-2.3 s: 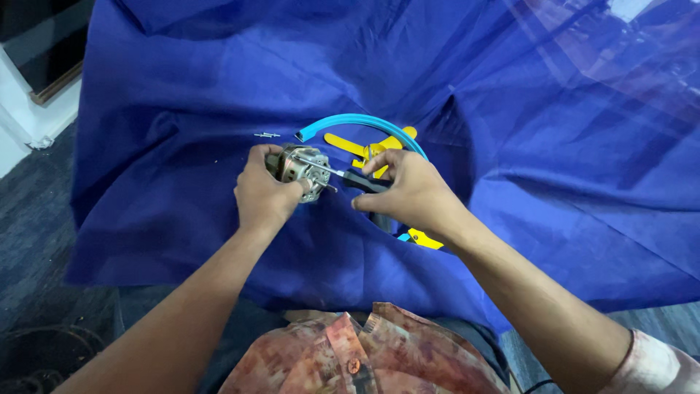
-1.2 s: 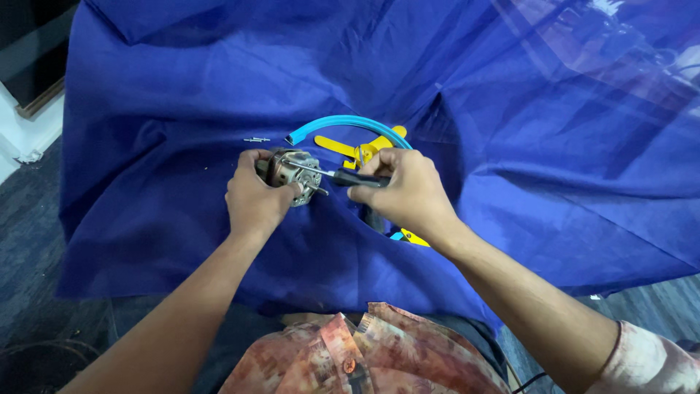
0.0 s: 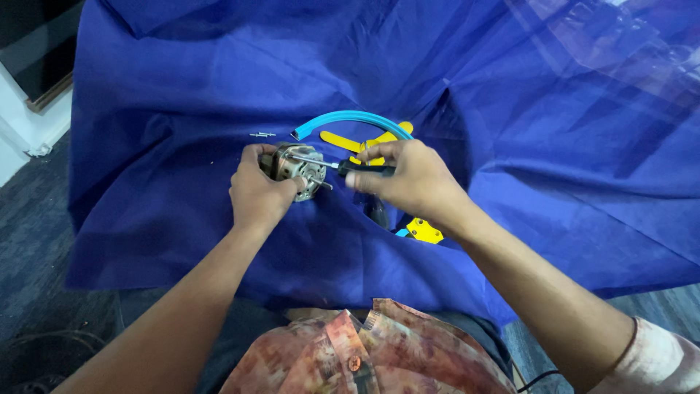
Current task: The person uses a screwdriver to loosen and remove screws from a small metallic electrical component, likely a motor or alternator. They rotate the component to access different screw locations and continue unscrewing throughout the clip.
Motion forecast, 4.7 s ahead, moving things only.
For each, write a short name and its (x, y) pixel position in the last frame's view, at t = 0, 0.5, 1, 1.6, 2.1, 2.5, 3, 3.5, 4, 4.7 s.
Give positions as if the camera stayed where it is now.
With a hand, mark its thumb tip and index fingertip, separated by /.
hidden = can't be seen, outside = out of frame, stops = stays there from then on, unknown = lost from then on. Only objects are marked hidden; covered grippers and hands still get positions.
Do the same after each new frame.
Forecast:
black-handled screwdriver: (346, 167) (344, 175) (347, 176) (347, 172) (349, 178) (349, 185) (350, 186) (350, 191) (346, 184) (348, 186)
right hand: (353, 184)/(368, 162) (346, 202)/(361, 168) (352, 204)/(366, 166) (359, 185)/(369, 182) (357, 181)/(367, 192) (354, 192)/(365, 200) (356, 179)/(352, 200) (355, 185)/(359, 198) (352, 191)/(358, 194) (360, 179)/(349, 197)

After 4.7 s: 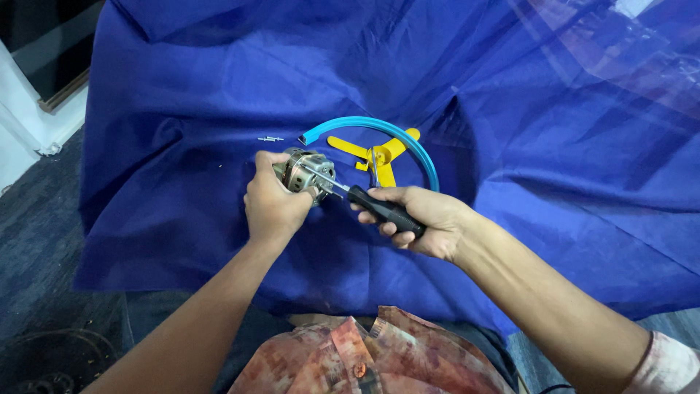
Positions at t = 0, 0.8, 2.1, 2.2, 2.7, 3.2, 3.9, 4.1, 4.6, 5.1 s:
black-handled screwdriver: (359, 197) (357, 195) (357, 203) (359, 201) (370, 192) (369, 189) (369, 179) (367, 187) (350, 180) (340, 169)
left hand: (312, 189)/(282, 161) (312, 193)/(280, 165) (310, 197)/(285, 172) (311, 198)/(286, 171) (316, 194)/(295, 165) (321, 192)/(296, 163) (320, 193)/(295, 165) (319, 193)/(294, 163) (308, 190)/(282, 159) (299, 180)/(273, 159)
right hand: (370, 191)/(359, 208) (363, 199)/(366, 207) (373, 197)/(360, 222) (370, 194)/(360, 215) (388, 187)/(379, 199) (386, 188)/(384, 206) (377, 184)/(383, 162) (384, 176)/(378, 181) (369, 171)/(372, 162) (352, 160)/(361, 153)

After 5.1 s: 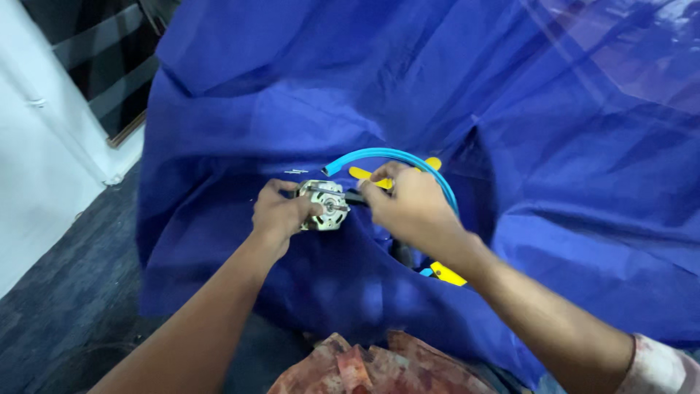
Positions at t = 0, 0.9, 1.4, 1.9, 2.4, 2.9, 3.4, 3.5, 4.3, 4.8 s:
black-handled screwdriver: (355, 198) (346, 182) stops
right hand: (366, 190)/(377, 182) (351, 188)/(355, 150) (357, 194)/(359, 150) (353, 189)/(355, 144) (359, 191)/(353, 148) (353, 186)/(347, 140) (364, 189)/(356, 152) (355, 190)/(363, 152) (358, 186)/(359, 152) (362, 196)/(354, 152)

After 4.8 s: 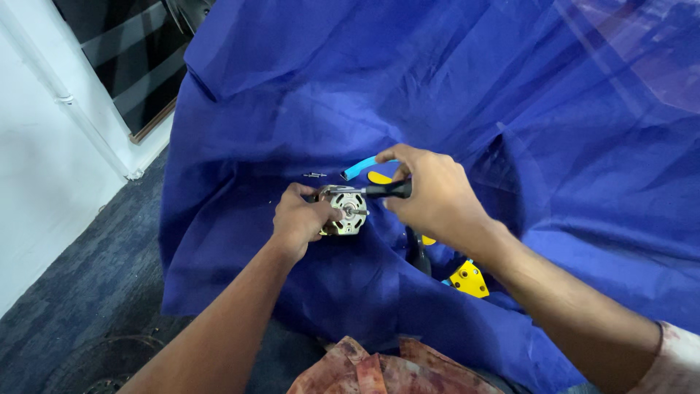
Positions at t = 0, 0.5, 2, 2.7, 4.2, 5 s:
right hand: (388, 202)/(381, 158) (383, 204)/(400, 185) (378, 187)/(418, 182) (390, 172)/(410, 139) (388, 170)/(405, 169) (377, 178)/(396, 172)

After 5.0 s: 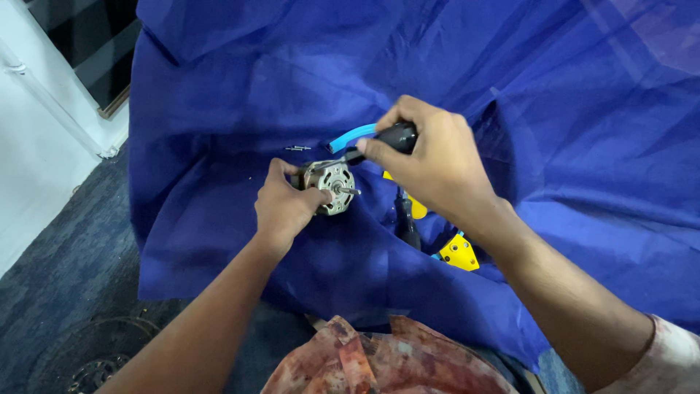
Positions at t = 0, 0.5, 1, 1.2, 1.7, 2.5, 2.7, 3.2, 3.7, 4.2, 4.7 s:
black-handled screwdriver: (357, 155) (363, 161) (367, 169) (370, 169) (370, 172) (371, 176) (374, 175) stops
right hand: (363, 146)/(384, 138) (379, 142)/(404, 154) (387, 156)/(398, 153) (389, 183)/(394, 157) (386, 181)/(385, 156) (385, 197)/(397, 171) (388, 169)/(399, 168) (375, 189)/(392, 182) (384, 192)/(400, 172) (385, 209)/(400, 169) (392, 200)/(402, 170)

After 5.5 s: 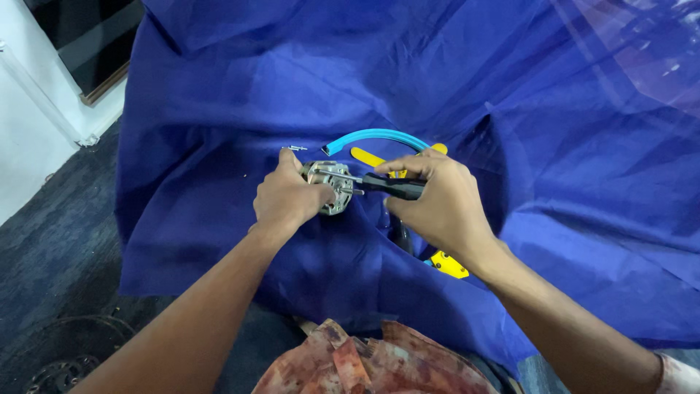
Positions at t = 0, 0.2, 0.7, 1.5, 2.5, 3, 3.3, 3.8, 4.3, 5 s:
black-handled screwdriver: (373, 183) (372, 190) (369, 181) (371, 169) (361, 160) (361, 160) (362, 164) (363, 168) (367, 162) (363, 176)
right hand: (385, 199)/(384, 166) (391, 173)/(395, 191) (386, 167)/(392, 171) (398, 142)/(419, 119) (381, 135)/(393, 140) (376, 156)/(388, 133) (385, 157)/(391, 139) (388, 147)/(391, 150) (399, 136)/(398, 130) (386, 168)/(389, 159)

